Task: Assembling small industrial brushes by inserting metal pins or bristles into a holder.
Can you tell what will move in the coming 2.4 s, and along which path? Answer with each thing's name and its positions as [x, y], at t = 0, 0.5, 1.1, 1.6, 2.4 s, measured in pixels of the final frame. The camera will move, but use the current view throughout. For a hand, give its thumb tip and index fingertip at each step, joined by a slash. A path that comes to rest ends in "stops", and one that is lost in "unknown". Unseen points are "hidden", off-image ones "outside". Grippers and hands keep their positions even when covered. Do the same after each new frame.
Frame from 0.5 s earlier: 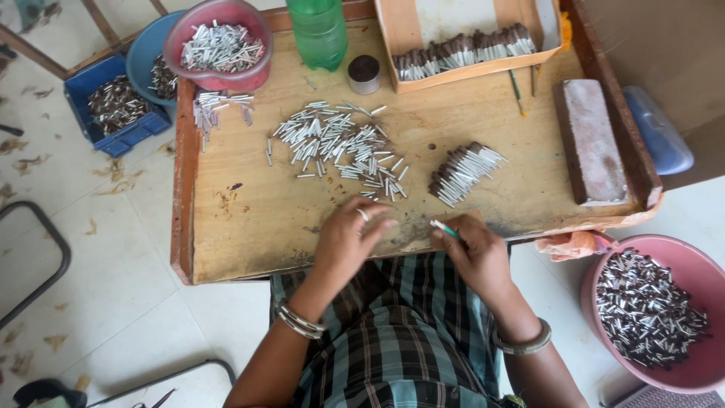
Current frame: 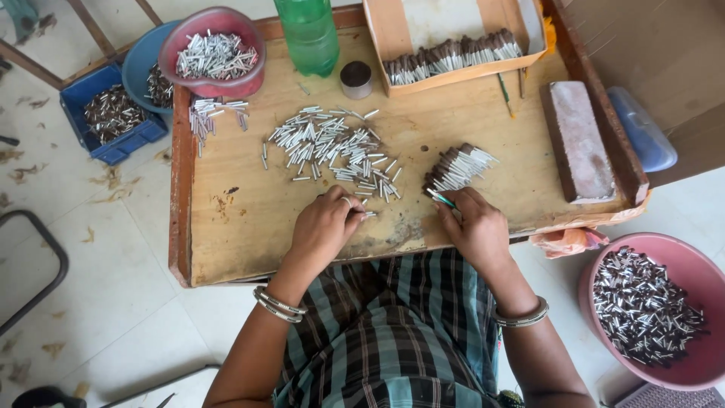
thin green-handled tool: [442, 199] [411, 238] [411, 250] [427, 257] [462, 176]
small metal-stemmed brush piece: [368, 214] [388, 230] [388, 236] [395, 249] hidden
left hand: [364, 221]/[355, 215] [392, 238]/[388, 231] [389, 238]/[390, 232] [399, 250]/[389, 252] [371, 226]/[361, 223]
right hand: [439, 205]/[446, 198] [402, 242]/[401, 233] [416, 259]/[419, 250] [416, 274]/[418, 257] [461, 182]/[469, 176]

